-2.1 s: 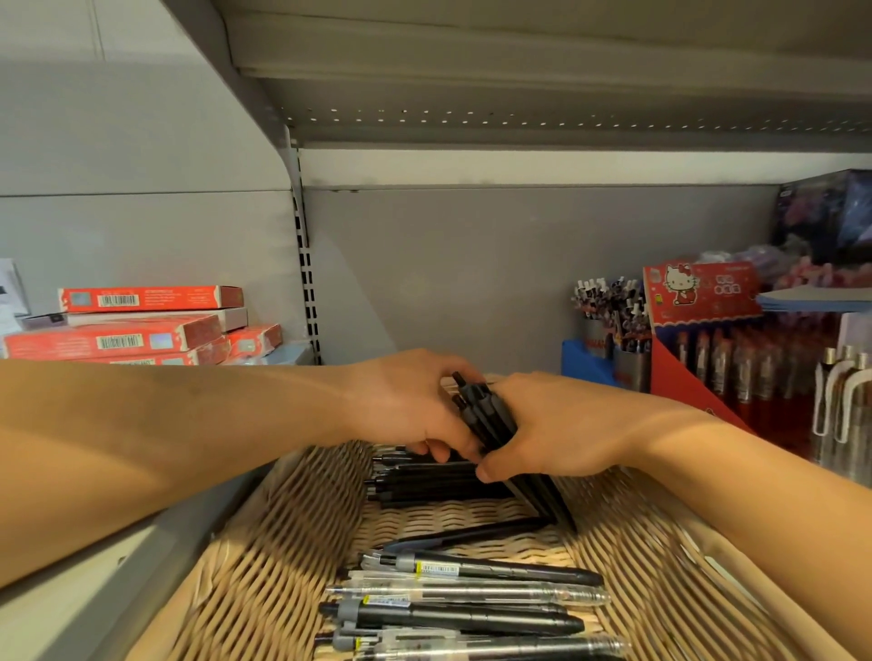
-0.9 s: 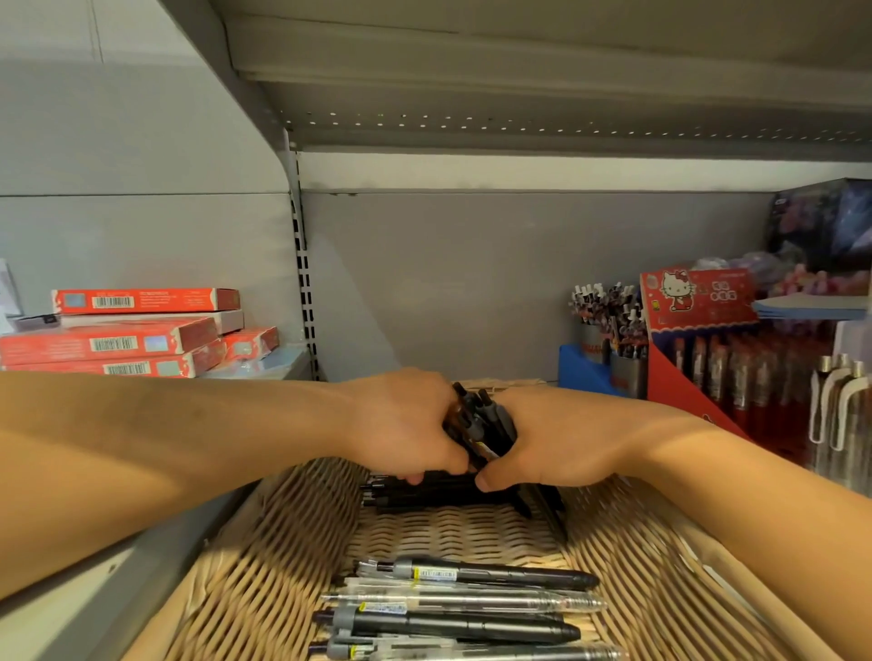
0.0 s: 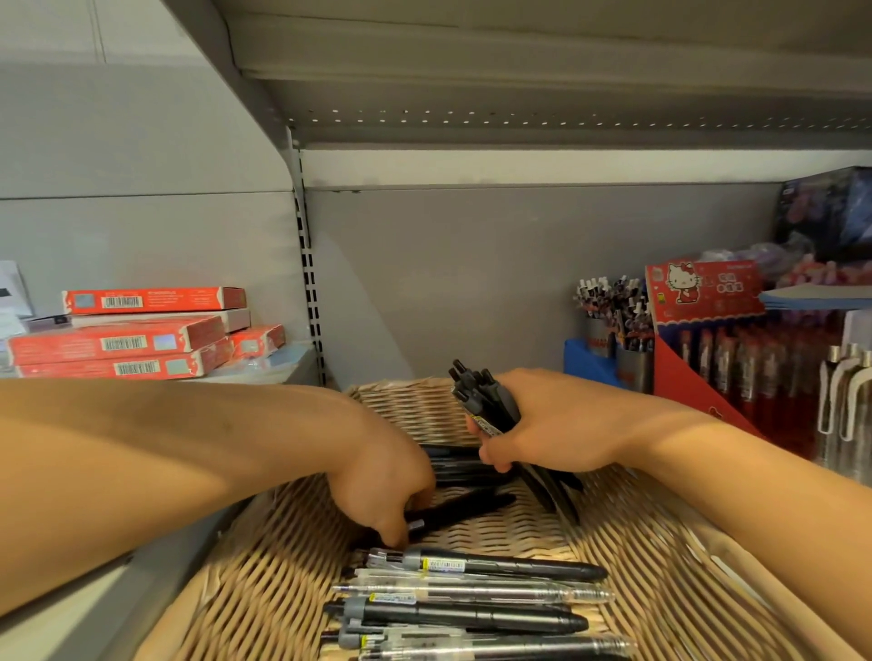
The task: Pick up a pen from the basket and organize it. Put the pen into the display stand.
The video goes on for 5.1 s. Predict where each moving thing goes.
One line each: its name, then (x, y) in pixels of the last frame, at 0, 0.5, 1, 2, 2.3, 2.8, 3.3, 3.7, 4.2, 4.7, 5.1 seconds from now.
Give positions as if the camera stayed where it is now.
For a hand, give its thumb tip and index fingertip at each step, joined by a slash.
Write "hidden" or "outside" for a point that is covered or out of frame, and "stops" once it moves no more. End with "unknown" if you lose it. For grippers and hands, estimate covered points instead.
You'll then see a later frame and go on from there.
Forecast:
bunch of black pens: (501, 425) (499, 423) (507, 420) (526, 395) (316, 326) (5, 436) hidden hidden hidden hidden hidden
black retractable pen: (443, 517) (476, 484) (490, 470) hidden hidden hidden hidden hidden hidden hidden hidden
left hand: (426, 519)/(433, 498) (443, 473)/(430, 483) (468, 439)/(467, 420) (492, 307)/(491, 306) (383, 36)/(397, 106) (44, 145)/(77, 221) unknown
right hand: (474, 455)/(483, 444) (472, 460)/(480, 439) (481, 457)/(467, 421) (471, 391)/(462, 364) (234, 273)/(232, 232) outside unknown

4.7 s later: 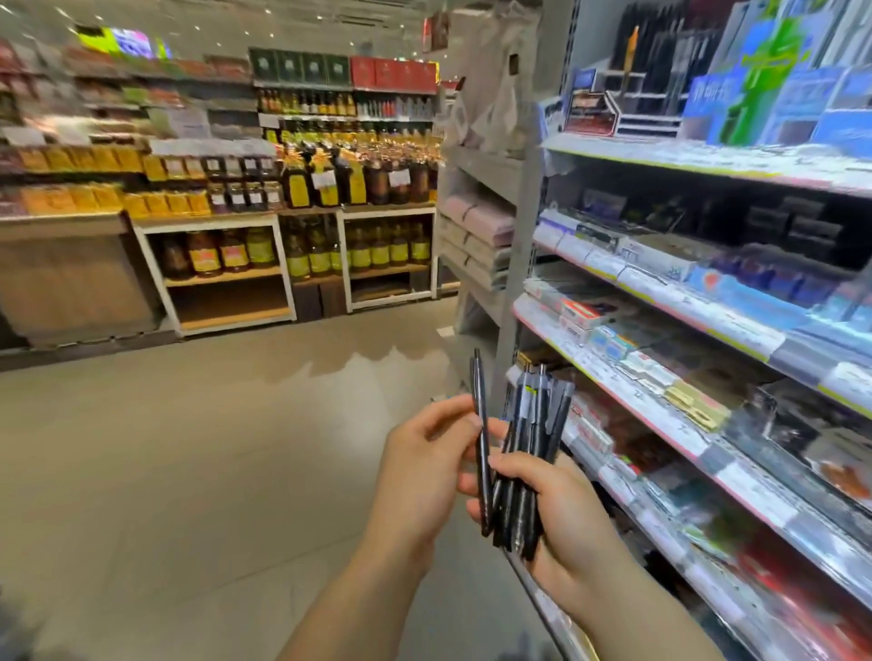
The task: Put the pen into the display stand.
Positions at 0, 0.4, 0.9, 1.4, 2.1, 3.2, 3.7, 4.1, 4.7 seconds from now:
bunch of black pens: (529, 461) (511, 300) (556, 143) (637, 4) (680, 20) (664, 36) (669, 23) outside outside
black retractable pen: (482, 439) (481, 281) (521, 124) (571, 62) (621, 22) hidden hidden hidden hidden
left hand: (474, 422)/(483, 406) (484, 267)/(483, 252) (527, 121)/(525, 105) (575, 65)/(572, 51) (630, 6)/outside (625, 19)/outside (625, 16)/outside (641, 7)/outside (640, 12)/outside
right hand: (484, 464)/(469, 426) (486, 305)/(479, 288) (538, 147)/(536, 139) (620, 15)/(619, 16) (661, 28)/(657, 38) (642, 47)/(646, 37) (644, 41)/(648, 33) (702, 1)/outside (685, 10)/outside

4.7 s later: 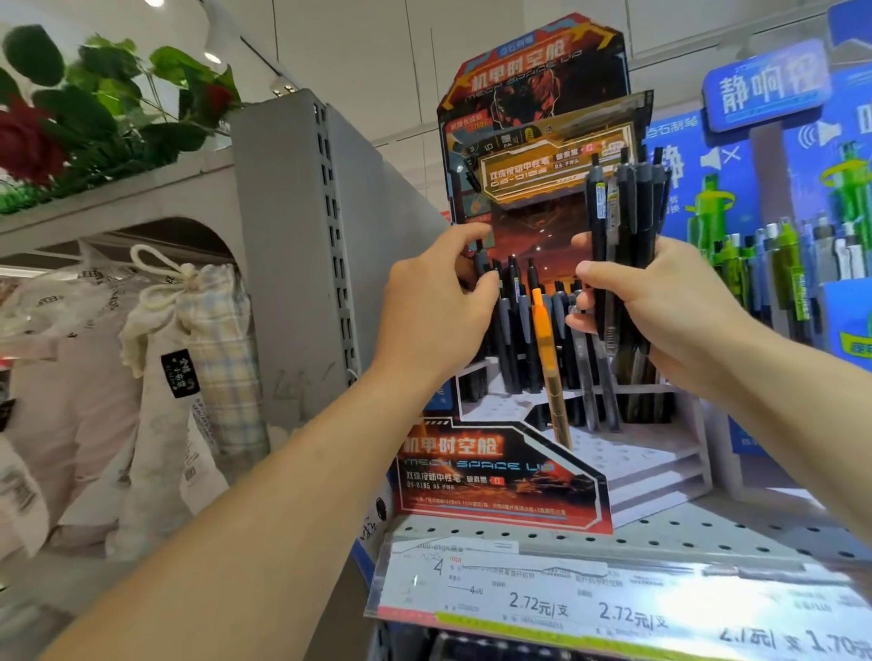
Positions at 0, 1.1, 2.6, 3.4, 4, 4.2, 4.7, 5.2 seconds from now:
bunch of black pens: (627, 245) (631, 249) (587, 282) (594, 275) (574, 299) (576, 296) (685, 197) (684, 201)
black retractable pen: hidden (592, 240) (483, 304) (494, 333) hidden hidden hidden hidden
clear grey pen: hidden hidden (566, 276) (564, 272) (535, 309) (541, 327) (589, 349) (606, 349)
left hand: (491, 265)/(491, 222) (536, 320)/(553, 269) (482, 253)/(478, 208) (496, 278)/(494, 276) (505, 260)/(510, 251) (509, 264)/(512, 268) (558, 261)/(553, 246) (612, 262)/(596, 263)
right hand: (575, 262)/(571, 242) (581, 261)/(582, 257) (545, 304)/(532, 303) (549, 296)/(545, 295) (520, 326)/(521, 316) (525, 319)/(520, 317) (639, 202)/(628, 211) (633, 200)/(638, 219)

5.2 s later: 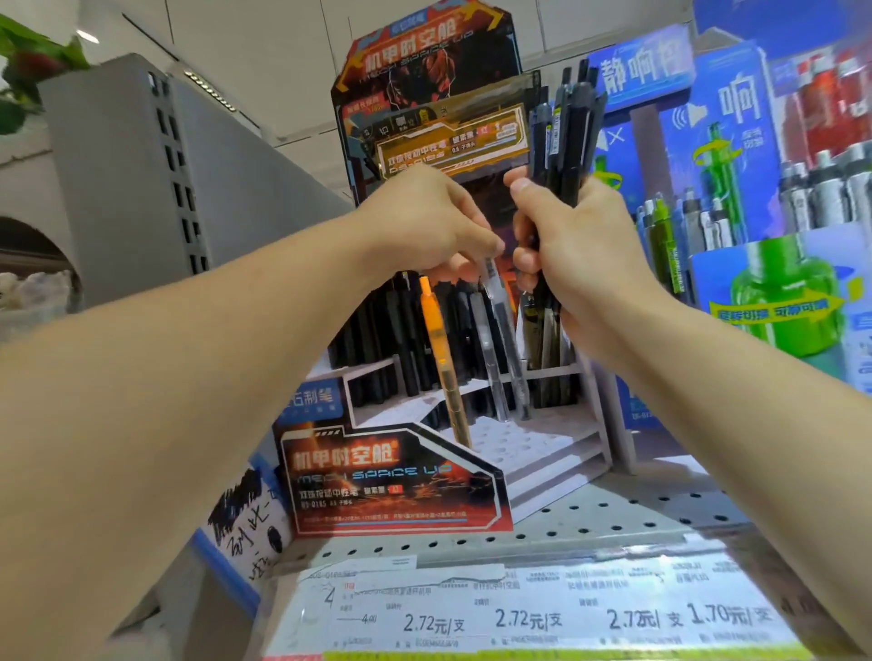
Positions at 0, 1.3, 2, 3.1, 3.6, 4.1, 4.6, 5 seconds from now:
bunch of black pens: (561, 177) (561, 183) (487, 249) (485, 256) (485, 263) (488, 259) (472, 263) (496, 248)
black retractable pen: hidden (525, 206) (421, 273) (394, 323) (400, 327) hidden hidden hidden
black retractable pen: hidden hidden hidden (467, 258) (461, 280) (459, 291) (431, 304) (376, 294)
black retractable pen: hidden hidden hidden hidden hidden hidden (462, 265) (486, 249)
left hand: (504, 244)/(490, 247) (473, 228)/(484, 228) (381, 227)/(388, 232) (403, 253)/(415, 255) (384, 283)/(413, 253) (408, 283)/(421, 254) (401, 236)/(402, 245) (349, 231)/(353, 222)
right hand: (515, 178)/(521, 198) (509, 179)/(498, 184) (439, 258)/(418, 258) (449, 262)/(441, 267) (445, 271)/(437, 299) (445, 272)/(428, 284) (423, 291)/(406, 289) (457, 264)/(426, 271)

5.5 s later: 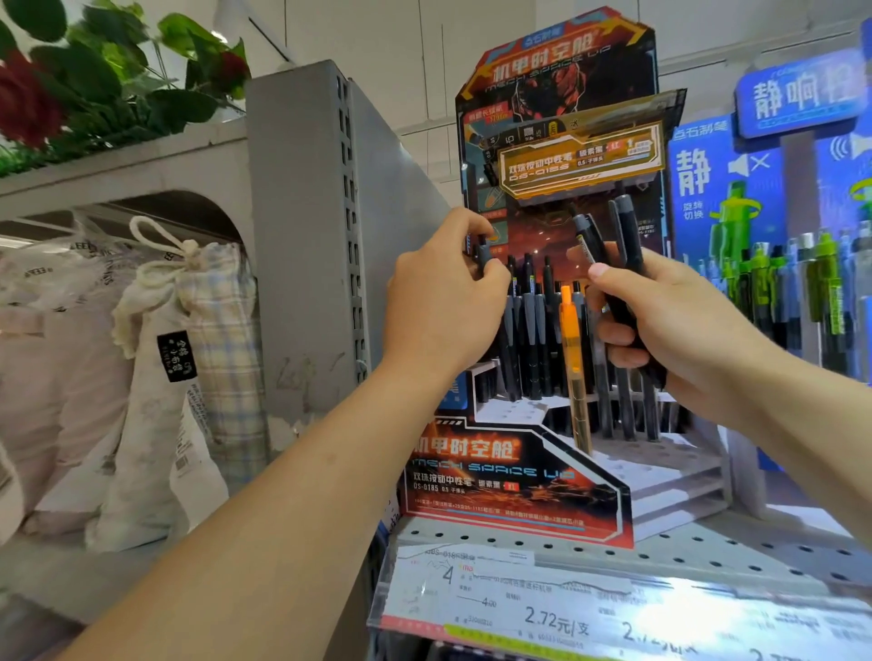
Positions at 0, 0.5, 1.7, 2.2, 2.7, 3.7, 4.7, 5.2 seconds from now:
bunch of black pens: (624, 273) (626, 281) (605, 280) (650, 260) (618, 290) (561, 291) (503, 332) hidden
black retractable pen: (493, 311) (506, 334) hidden hidden hidden hidden hidden hidden
black retractable pen: (609, 279) (612, 292) (530, 305) (509, 320) (522, 342) hidden hidden hidden
left hand: (494, 254)/(500, 232) (502, 267)/(520, 263) (494, 244)/(489, 207) (510, 247)/(502, 226) (522, 261)/(544, 253) (466, 256)/(500, 249) (480, 254)/(510, 249) (505, 279)/(514, 269)
right hand: (584, 267)/(583, 279) (591, 266)/(592, 284) (564, 286)/(538, 298) (602, 244)/(576, 242) (590, 257)/(576, 267) (556, 280)/(598, 173) (506, 327)/(497, 264) (510, 320)/(508, 258)

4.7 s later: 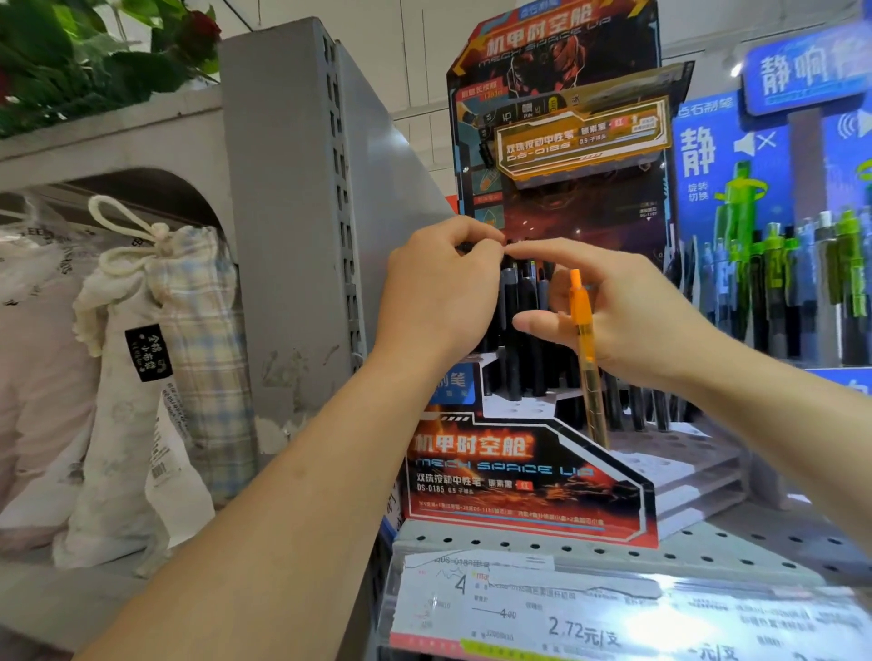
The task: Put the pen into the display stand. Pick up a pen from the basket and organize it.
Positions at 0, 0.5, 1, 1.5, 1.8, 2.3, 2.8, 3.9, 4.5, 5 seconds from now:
left hand: (483, 237)/(516, 232) (510, 264)/(519, 253) (512, 275)/(510, 259) (459, 213)/(493, 211) (697, 467)/(718, 414) unknown
right hand: (512, 315)/(502, 248) (515, 307)/(512, 242) (524, 309)/(516, 252) (625, 267)/(607, 238) outside unknown

